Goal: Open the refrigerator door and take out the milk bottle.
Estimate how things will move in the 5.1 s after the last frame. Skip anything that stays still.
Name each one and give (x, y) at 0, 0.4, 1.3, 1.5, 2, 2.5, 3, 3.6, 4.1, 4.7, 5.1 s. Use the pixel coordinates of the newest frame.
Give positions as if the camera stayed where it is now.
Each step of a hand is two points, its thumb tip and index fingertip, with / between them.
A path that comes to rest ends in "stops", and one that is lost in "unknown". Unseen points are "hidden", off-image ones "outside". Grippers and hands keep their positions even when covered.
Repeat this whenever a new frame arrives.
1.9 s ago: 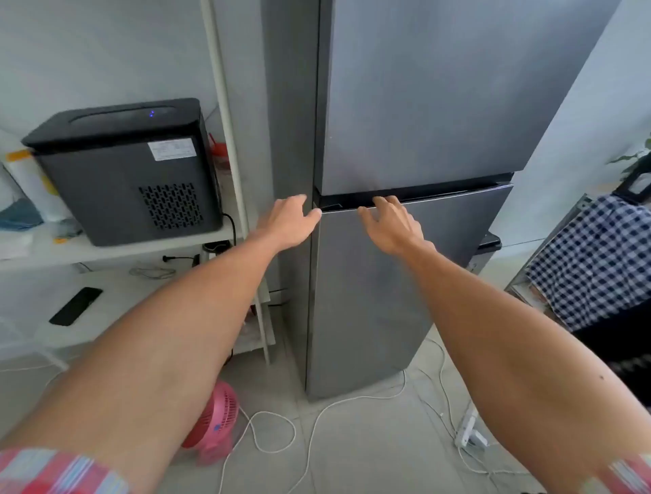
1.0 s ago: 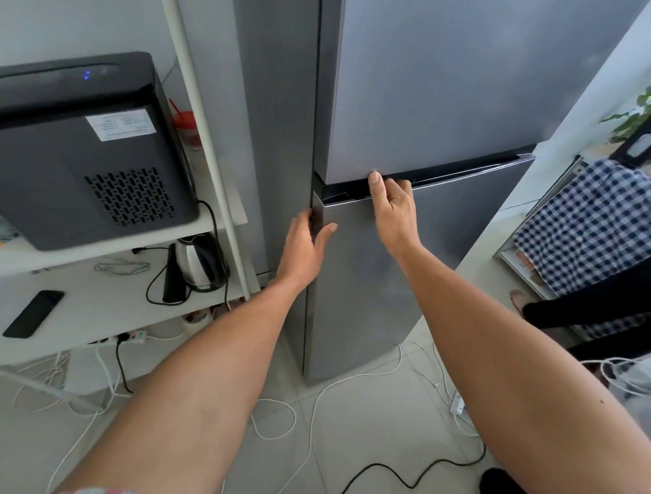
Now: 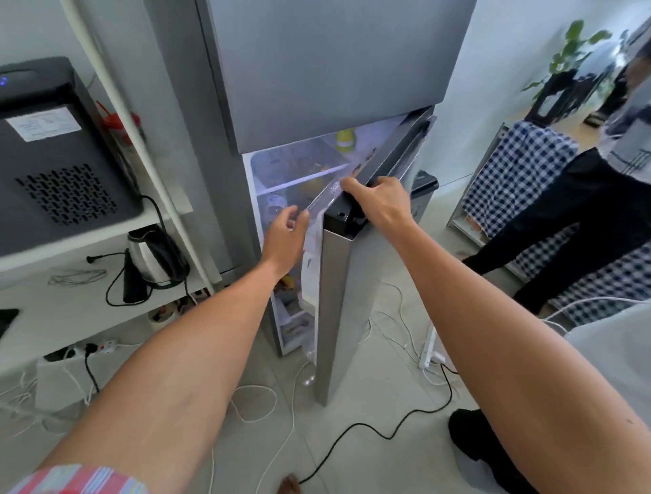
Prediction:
gray lower refrigerator door: (366, 255) (409, 264) (446, 256) (446, 254) (444, 256) (439, 266) (416, 270) (352, 268) (341, 250) (348, 238) (354, 235)
white plastic milk bottle: hidden (436, 309) (436, 309) (436, 309) (414, 303) (386, 298) (350, 285) (260, 259) (227, 244) (230, 234) (237, 234)
blue bottle cap: hidden (448, 275) (448, 275) (448, 275) (390, 274) (388, 247) (358, 231) (258, 202) (213, 189) (210, 177) (215, 173)
left hand: (306, 212)/(307, 214) (369, 255)/(369, 258) (419, 279)/(424, 294) (428, 273)/(444, 305) (392, 267)/(398, 291) (378, 237)/(373, 257) (346, 219)/(346, 252) (229, 194)/(251, 232) (193, 201)/(206, 226) (192, 192)/(198, 216) (196, 192)/(202, 216)
right hand: (345, 178)/(361, 203) (437, 206)/(442, 202) (546, 214)/(544, 232) (544, 214)/(541, 230) (539, 213)/(535, 228) (531, 215)/(525, 228) (476, 228)/(476, 229) (344, 200)/(346, 212) (294, 190)/(303, 168) (288, 185)/(295, 153) (295, 201)/(298, 162)

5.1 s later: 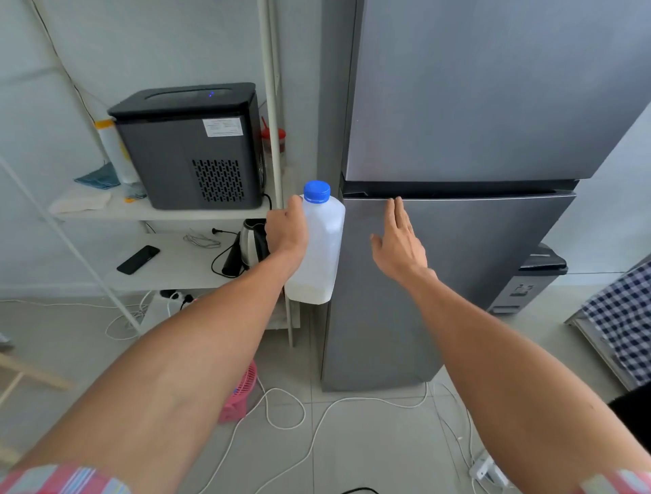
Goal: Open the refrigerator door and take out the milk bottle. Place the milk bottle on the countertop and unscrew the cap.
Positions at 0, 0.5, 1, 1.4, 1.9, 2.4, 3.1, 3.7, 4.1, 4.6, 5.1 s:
white plastic milk bottle: (315, 247) (333, 245) (383, 257) (468, 301) outside hidden hidden hidden hidden hidden hidden
blue bottle cap: (316, 190) (333, 185) (389, 196) (503, 238) outside hidden hidden hidden hidden hidden hidden
left hand: (297, 202)/(294, 223) (318, 198)/(307, 219) (370, 210)/(367, 234) (469, 244)/(458, 268) outside unknown
right hand: (379, 234)/(395, 201) (363, 261)/(350, 281) (406, 273)/(383, 281) (494, 327)/(461, 330) outside unknown

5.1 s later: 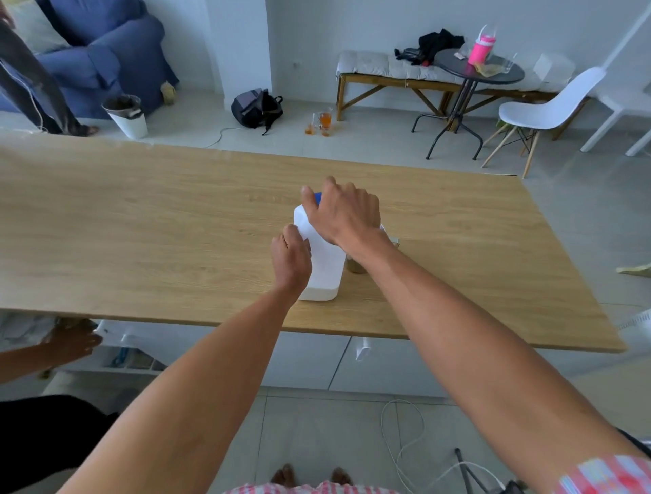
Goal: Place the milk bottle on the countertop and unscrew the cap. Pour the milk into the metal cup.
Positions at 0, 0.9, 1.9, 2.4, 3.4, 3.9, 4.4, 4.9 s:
blue bottle cap: (318, 199) hidden (317, 204) (319, 200) (372, 256) (361, 290) stops
metal cup with handle: (358, 263) (358, 263) (358, 263) (358, 263) (358, 263) (358, 263) (358, 263) (365, 246)
right hand: (309, 184)/(331, 197) (309, 195)/(327, 208) (312, 205)/(313, 197) (311, 205)/(318, 197) (360, 264)/(374, 251) (352, 298)/(361, 284) (397, 237)/(394, 232) (389, 250)/(383, 256)

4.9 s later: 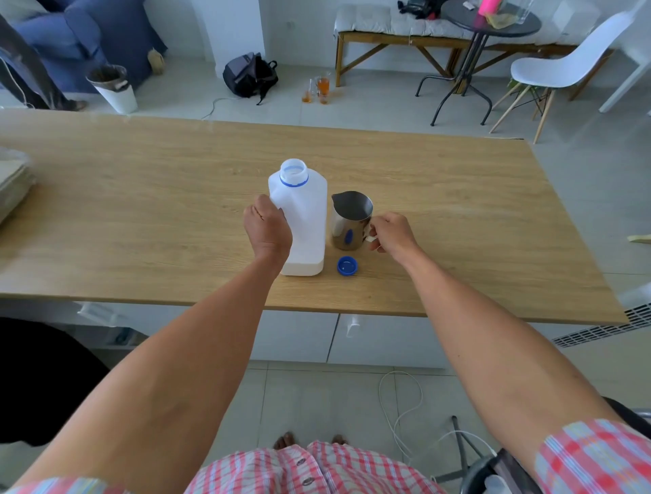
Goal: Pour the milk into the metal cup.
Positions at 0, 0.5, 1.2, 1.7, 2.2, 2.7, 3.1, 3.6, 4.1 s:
left hand: (267, 204)/(266, 216) (267, 203)/(269, 217) (303, 157)/(296, 175) (314, 178)/(306, 199) (316, 183)/(310, 199) (320, 181)/(313, 193) (319, 181)/(314, 191) stops
right hand: (377, 223)/(371, 230) (372, 231)/(361, 235) stops

